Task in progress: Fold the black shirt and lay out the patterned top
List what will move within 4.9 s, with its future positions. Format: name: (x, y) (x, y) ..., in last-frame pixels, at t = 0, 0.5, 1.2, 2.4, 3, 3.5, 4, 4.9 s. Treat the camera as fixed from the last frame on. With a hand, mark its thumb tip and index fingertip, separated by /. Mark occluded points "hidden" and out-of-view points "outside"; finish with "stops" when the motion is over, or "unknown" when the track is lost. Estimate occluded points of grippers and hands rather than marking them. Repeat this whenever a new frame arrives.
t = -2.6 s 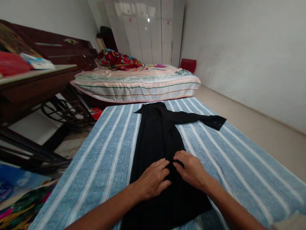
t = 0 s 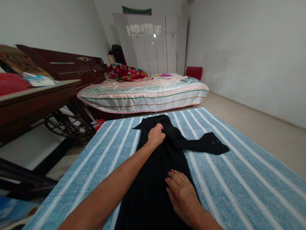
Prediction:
black long-sleeved shirt: (160, 162) (160, 163) (161, 163) (160, 163) (160, 164) (157, 164) (158, 164) (166, 169)
left hand: (163, 134)/(163, 129) (169, 145)/(166, 140) (170, 145)/(168, 142) (165, 137)/(164, 139) (162, 134)/(161, 135) (165, 137)/(164, 138) (168, 132)/(166, 134) (178, 148)/(178, 143)
right hand: (171, 187)/(164, 182) (173, 187)/(162, 186) (171, 186)/(163, 187) (170, 187)/(163, 184) (180, 176)/(175, 174) (163, 164)/(169, 164) (167, 154)/(172, 154) (183, 134)/(183, 130)

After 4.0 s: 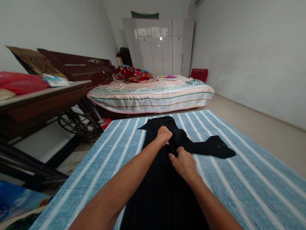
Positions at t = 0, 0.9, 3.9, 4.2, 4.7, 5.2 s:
black long-sleeved shirt: (163, 164) (170, 169) (163, 155) (164, 155) (160, 155) (162, 153)
left hand: (173, 133)/(172, 134) (182, 149)/(183, 144) (172, 115)/(171, 116) (171, 117)/(170, 116) (168, 118)/(165, 118) (156, 134)/(158, 131)
right hand: (172, 155)/(177, 154) (188, 136)/(188, 131) (162, 154)/(162, 145) (161, 153)/(161, 144) (160, 156)/(161, 151) (206, 146)/(205, 145)

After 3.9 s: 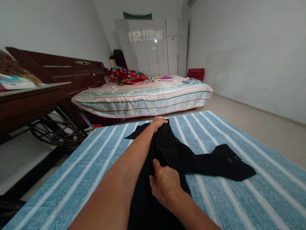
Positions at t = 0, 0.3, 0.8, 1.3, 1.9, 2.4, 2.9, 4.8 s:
black long-sleeved shirt: (157, 176) (157, 176) (152, 177) (155, 174) (148, 188) (147, 176) (149, 172) (156, 170)
left hand: (168, 120)/(166, 120) (167, 122)/(166, 121) (163, 123)/(160, 123) (147, 146)/(149, 142) (149, 169)/(146, 152) (142, 165)/(140, 155) (125, 152)/(125, 152) (173, 120)/(171, 120)
right hand: (154, 178)/(155, 162) (152, 178)/(153, 162) (148, 187)/(151, 175) (213, 161)/(212, 159) (172, 140)/(171, 139) (158, 199)/(153, 196) (171, 227)/(168, 200) (172, 208)/(168, 210)

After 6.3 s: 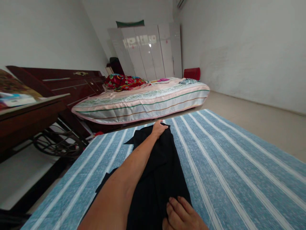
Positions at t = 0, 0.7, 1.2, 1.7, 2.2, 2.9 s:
left hand: (168, 126)/(164, 122) (164, 129)/(162, 127) (162, 130)/(162, 127) (166, 134)/(171, 131) (163, 134)/(169, 128) (163, 137)/(170, 129)
right hand: (166, 215)/(165, 221) (167, 216)/(164, 221) (165, 215)/(164, 220) (160, 223)/(162, 221) (163, 222)/(163, 223) outside/(161, 226)

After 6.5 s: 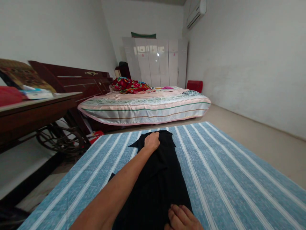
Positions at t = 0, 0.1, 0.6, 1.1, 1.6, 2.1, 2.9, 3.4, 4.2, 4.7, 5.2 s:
black long-sleeved shirt: (159, 179) (159, 179) (160, 180) (161, 179) (160, 180) (158, 178) (159, 181) (159, 210) outside outside outside
left hand: (156, 139)/(158, 138) (156, 141)/(158, 140) (173, 145)/(171, 142) (175, 137)/(174, 135) (174, 135)/(173, 132) (172, 136)/(173, 137) (174, 143)/(174, 140) (163, 210)/(167, 201) unknown
right hand: (173, 220)/(166, 222) (173, 220)/(166, 224) (164, 226)/(164, 227) (161, 228)/(163, 227) outside/(162, 227) outside/(162, 228) outside/(163, 229) outside unknown

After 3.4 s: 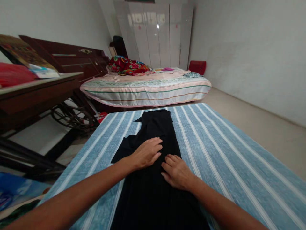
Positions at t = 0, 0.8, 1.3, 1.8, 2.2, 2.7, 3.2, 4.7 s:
black long-sleeved shirt: (157, 155) (152, 188) (150, 189) (150, 185) (151, 184) (150, 182) (152, 179) (157, 177)
left hand: (159, 154)/(162, 151) outside outside/(161, 226) (171, 210)/(175, 208) (166, 211)/(169, 213) (166, 212)/(168, 213) (167, 212)/(168, 212) (169, 165)/(166, 164)
right hand: (163, 173)/(162, 166) outside outside outside outside outside outside outside

